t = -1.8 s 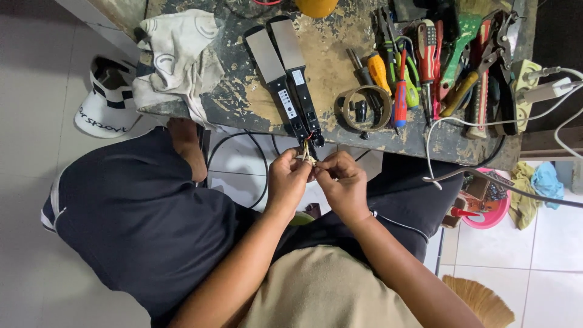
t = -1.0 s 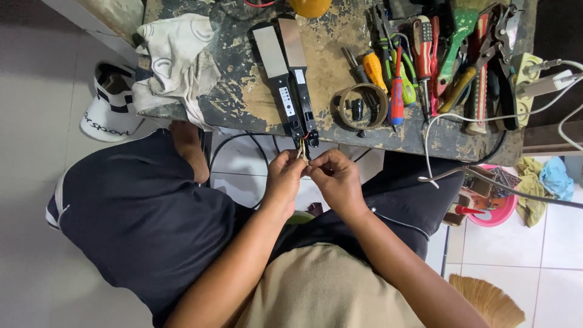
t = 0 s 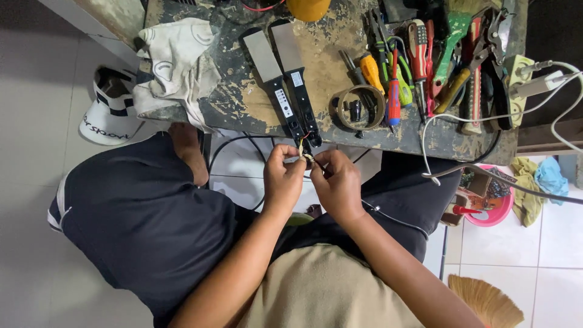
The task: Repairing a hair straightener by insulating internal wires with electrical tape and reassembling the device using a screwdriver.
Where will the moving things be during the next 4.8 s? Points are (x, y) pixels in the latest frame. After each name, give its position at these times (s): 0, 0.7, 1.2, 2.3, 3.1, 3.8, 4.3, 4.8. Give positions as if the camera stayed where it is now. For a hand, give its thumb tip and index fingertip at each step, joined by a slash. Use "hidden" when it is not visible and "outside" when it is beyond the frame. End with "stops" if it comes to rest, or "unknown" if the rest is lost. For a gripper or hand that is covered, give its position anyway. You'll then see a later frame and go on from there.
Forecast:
left hand: (301, 160)/(298, 154) (303, 153)/(301, 152) (305, 155)/(301, 153) (298, 160)/(290, 153) (300, 157)/(294, 147) (304, 158)/(296, 148) (306, 157)/(295, 147) (300, 161)/(293, 144)
right hand: (315, 167)/(316, 161) (322, 154)/(313, 152) (319, 150)/(315, 152) (307, 148)/(305, 150) (304, 152)/(303, 153) (313, 157)/(309, 151) (314, 156)/(315, 155) (313, 154)/(312, 161)

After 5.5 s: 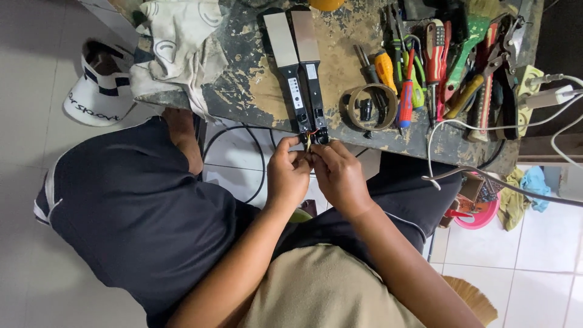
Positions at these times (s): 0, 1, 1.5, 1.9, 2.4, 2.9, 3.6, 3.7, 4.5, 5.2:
left hand: (301, 162)/(302, 141) (305, 157)/(301, 140) (305, 153)/(302, 139) (306, 152)/(302, 139) (308, 153)/(304, 140) (307, 150)/(305, 140) (305, 150)/(304, 141) stops
right hand: (317, 156)/(311, 149) (319, 160)/(314, 147) (317, 152)/(313, 149) (320, 149)/(322, 150) (320, 152)/(323, 145) (316, 157)/(314, 149) (316, 159)/(313, 151) (315, 159)/(310, 153) (322, 163)/(316, 155) (321, 161)/(314, 156)

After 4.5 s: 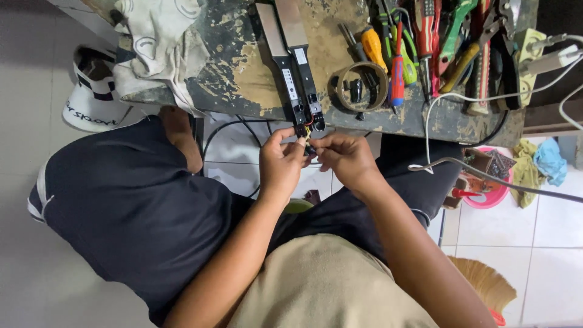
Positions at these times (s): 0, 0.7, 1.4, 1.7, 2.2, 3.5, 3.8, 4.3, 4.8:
left hand: (300, 140)/(298, 131) (300, 142)/(293, 131) (302, 143)/(293, 130) (300, 142)/(293, 129) (299, 140)/(294, 130) (303, 142)/(288, 124) (301, 142)/(288, 124) (299, 143)/(286, 128) (306, 143)/(293, 127)
right hand: (319, 150)/(313, 142) (318, 147)/(310, 143) (317, 150)/(312, 149) (314, 155)/(309, 153) (311, 164)/(306, 151) (313, 158)/(312, 158) (309, 160)/(308, 162) (308, 167)/(308, 169) (314, 164)/(313, 162)

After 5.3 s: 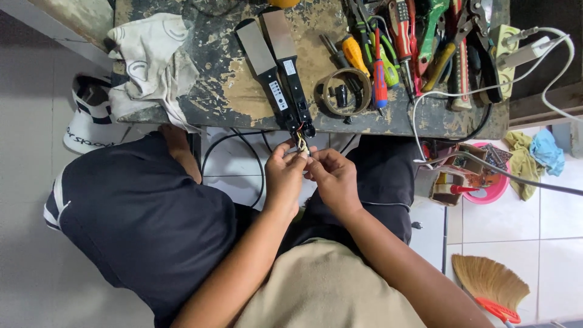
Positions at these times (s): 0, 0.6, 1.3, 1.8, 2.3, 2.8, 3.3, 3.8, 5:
right hand: (310, 162)/(307, 161) (309, 161)/(304, 150) (303, 163)/(298, 149) (302, 161)/(292, 148) (305, 164)/(292, 145) (309, 164)/(297, 144) (309, 162)/(297, 145) (309, 163)/(301, 149) (343, 121)/(347, 93)

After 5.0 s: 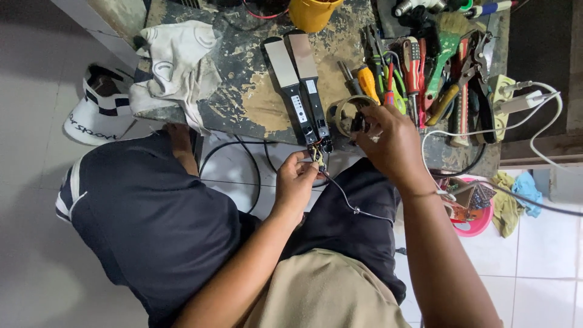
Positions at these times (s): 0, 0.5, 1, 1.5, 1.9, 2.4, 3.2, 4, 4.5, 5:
small black plastic cover: (358, 122) (334, 160) (330, 161) (323, 161) (324, 162) (330, 162) (320, 160) (322, 159) (325, 160) (328, 163)
left hand: (318, 165)/(314, 153) (319, 165)/(314, 152) (320, 167)/(315, 153) (318, 168)/(316, 153) (318, 167)/(314, 153) (318, 167)/(314, 153) (316, 170)/(314, 154) (319, 162)/(316, 156) (321, 161)/(328, 161) (324, 159)/(323, 163)
right hand: (357, 140)/(364, 114) (332, 172)/(340, 153) (326, 173)/(329, 148) (326, 173)/(324, 153) (329, 173)/(324, 151) (331, 173)/(334, 150) (324, 170)/(322, 163) (326, 170)/(325, 164) (329, 173)/(328, 160) (331, 176)/(332, 164)

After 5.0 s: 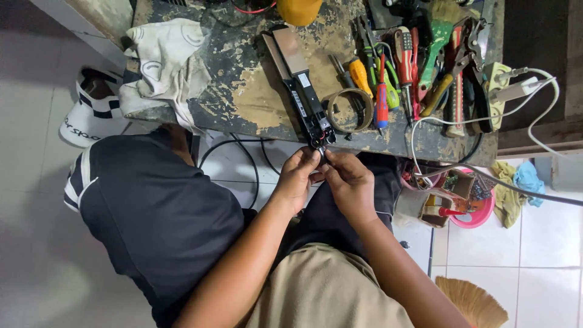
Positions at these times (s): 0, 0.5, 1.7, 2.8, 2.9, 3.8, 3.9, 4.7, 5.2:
right hand: (326, 169)/(327, 156) (323, 168)/(324, 155) (326, 168)/(329, 155) (329, 164)/(332, 153) (329, 162)/(332, 151) (324, 169)/(328, 151) (323, 168)/(328, 151) (326, 171)/(328, 152) (340, 185)/(333, 185)

